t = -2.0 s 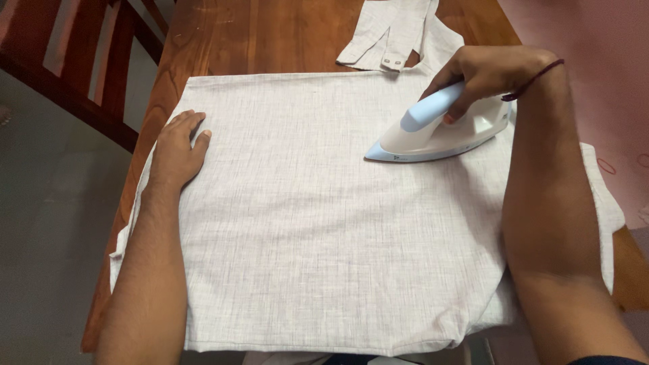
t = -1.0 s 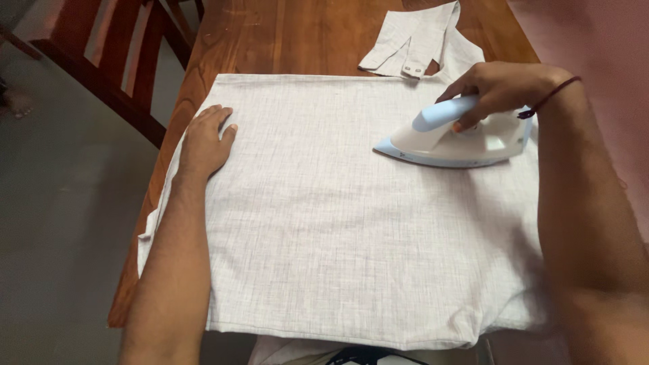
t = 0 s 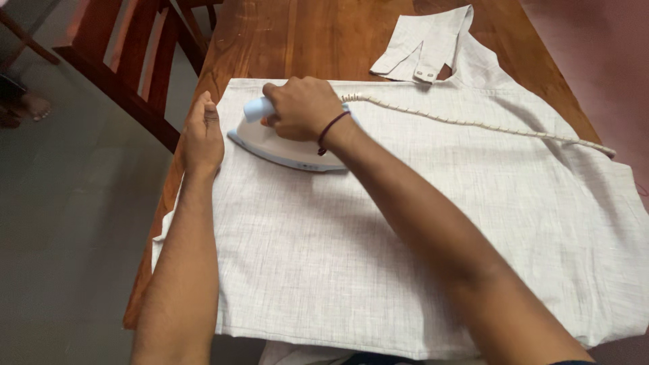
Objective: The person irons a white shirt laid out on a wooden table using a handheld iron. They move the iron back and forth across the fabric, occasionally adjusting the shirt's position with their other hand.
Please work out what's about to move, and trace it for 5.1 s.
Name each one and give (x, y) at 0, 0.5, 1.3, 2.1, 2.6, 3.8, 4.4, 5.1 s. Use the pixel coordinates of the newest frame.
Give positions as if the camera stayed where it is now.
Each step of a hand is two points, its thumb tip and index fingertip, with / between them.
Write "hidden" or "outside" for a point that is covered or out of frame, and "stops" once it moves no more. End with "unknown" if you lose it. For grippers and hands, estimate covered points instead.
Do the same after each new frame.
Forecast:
white and light blue iron: (288, 141) (311, 133) (359, 134) (374, 134) (375, 129) (388, 135) (399, 133) (409, 140)
left hand: (212, 101)/(207, 92) (242, 129)/(236, 113) (242, 131)/(236, 115) (240, 130)/(229, 113) (298, 128)/(286, 102) (299, 125)/(277, 96) stops
right hand: (266, 123)/(277, 103) (285, 93)/(305, 83) (342, 95)/(364, 85) (358, 95)/(380, 88) (359, 90)/(382, 84) (374, 96)/(396, 89) (385, 93)/(408, 84) (396, 102)/(421, 93)

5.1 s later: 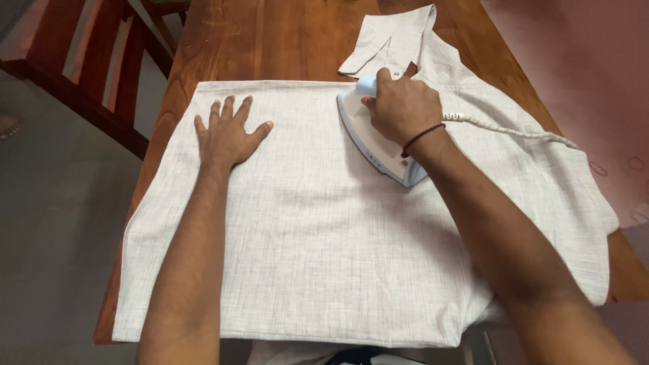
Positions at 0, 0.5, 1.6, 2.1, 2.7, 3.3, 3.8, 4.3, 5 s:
white and light blue iron: (380, 137) (389, 133) (409, 131) (415, 134) (429, 138) (443, 135) (457, 128) (464, 131) (478, 110)
right hand: (365, 100)/(388, 90) (375, 95)/(398, 86) (396, 92)/(418, 82) (404, 94)/(426, 82) (419, 100)/(440, 86) (431, 98)/(456, 89) (450, 90)/(474, 79) (457, 95)/(478, 83) (468, 80)/(492, 63)

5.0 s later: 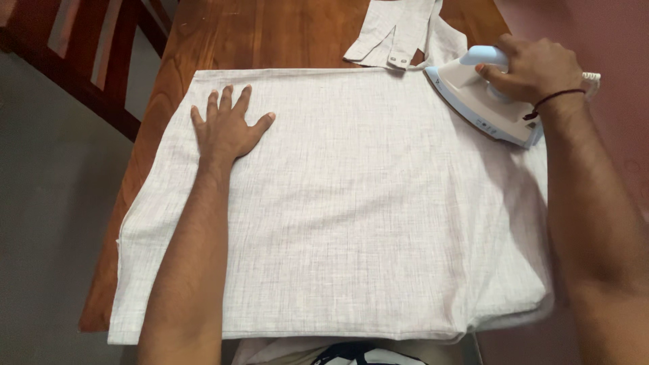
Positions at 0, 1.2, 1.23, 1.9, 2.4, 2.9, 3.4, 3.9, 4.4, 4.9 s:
white and light blue iron: (485, 102) (305, 133) (300, 132) (306, 139) (347, 137) (376, 137) (402, 114) (417, 104) (420, 117) (431, 112)
left hand: (272, 119)/(246, 91) (203, 122)/(208, 102) (202, 123)/(206, 104) (199, 124)/(200, 108) stops
right hand: (476, 70)/(501, 54) (284, 128)/(295, 97) (279, 127)/(290, 96) (283, 126)/(299, 104) (327, 122)/(351, 101) (361, 126)/(383, 105) (382, 90)/(412, 78) (398, 71)/(432, 67) (408, 104)/(427, 81) (417, 85)/(447, 75)

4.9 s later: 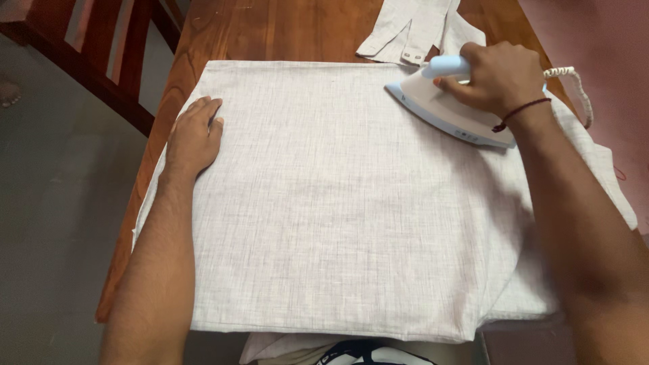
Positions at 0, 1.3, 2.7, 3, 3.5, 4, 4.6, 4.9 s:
white and light blue iron: (451, 109) (468, 131) (451, 111) (342, 121) (256, 135) (261, 100) (260, 104) (256, 119)
left hand: (218, 120)/(217, 102) (218, 119)/(217, 102) (215, 106)/(211, 96) (163, 93)/(184, 85) (125, 94)/(171, 78) (163, 95)/(172, 75) (119, 92)/(151, 74) (109, 93)/(148, 76)
right hand: (438, 82)/(470, 71) (460, 119)/(480, 99) (435, 85)/(467, 70) (318, 107)/(348, 83) (221, 128)/(246, 103) (220, 75)/(248, 59) (221, 85)/(247, 61) (227, 110)/(250, 83)

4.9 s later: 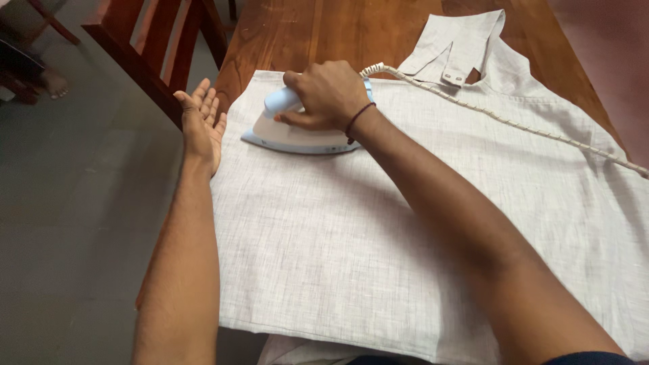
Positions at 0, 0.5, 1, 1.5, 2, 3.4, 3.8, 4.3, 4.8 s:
white and light blue iron: (303, 127) (300, 130) (295, 123) (290, 121) (280, 130) (310, 107) (316, 112) (325, 118) (350, 142)
left hand: (175, 94)/(204, 81) (181, 94)/(208, 81) (161, 94)/(199, 80) (153, 99)/(195, 81) (146, 102)/(191, 82) (242, 101)/(210, 74) (248, 107)/(228, 80) (254, 124)/(257, 111) (255, 123)/(256, 111)
right hand: (278, 116)/(301, 92) (271, 122)/(299, 97) (260, 109)/(293, 89) (249, 108)/(286, 90) (244, 124)/(277, 97) (275, 85)/(307, 68) (290, 103)/(319, 77) (302, 112)/(323, 84) (335, 138)/(363, 112)

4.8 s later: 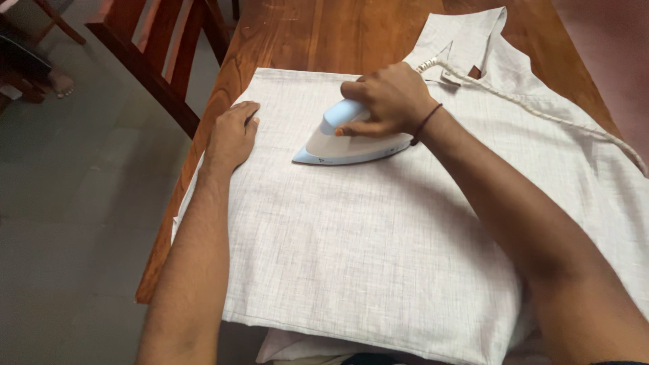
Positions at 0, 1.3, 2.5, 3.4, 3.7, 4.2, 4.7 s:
white and light blue iron: (352, 138) (390, 116) (419, 120) (443, 128) (454, 119) (458, 147) (481, 127)
left hand: (256, 119)/(257, 106) (294, 133)/(282, 104) unknown
right hand: (336, 134)/(365, 107) (360, 92)/(397, 80) (387, 90)/(424, 81) (416, 100)/(456, 90) (425, 86)/(465, 79) (437, 129)/(475, 113) (452, 94)/(494, 85)

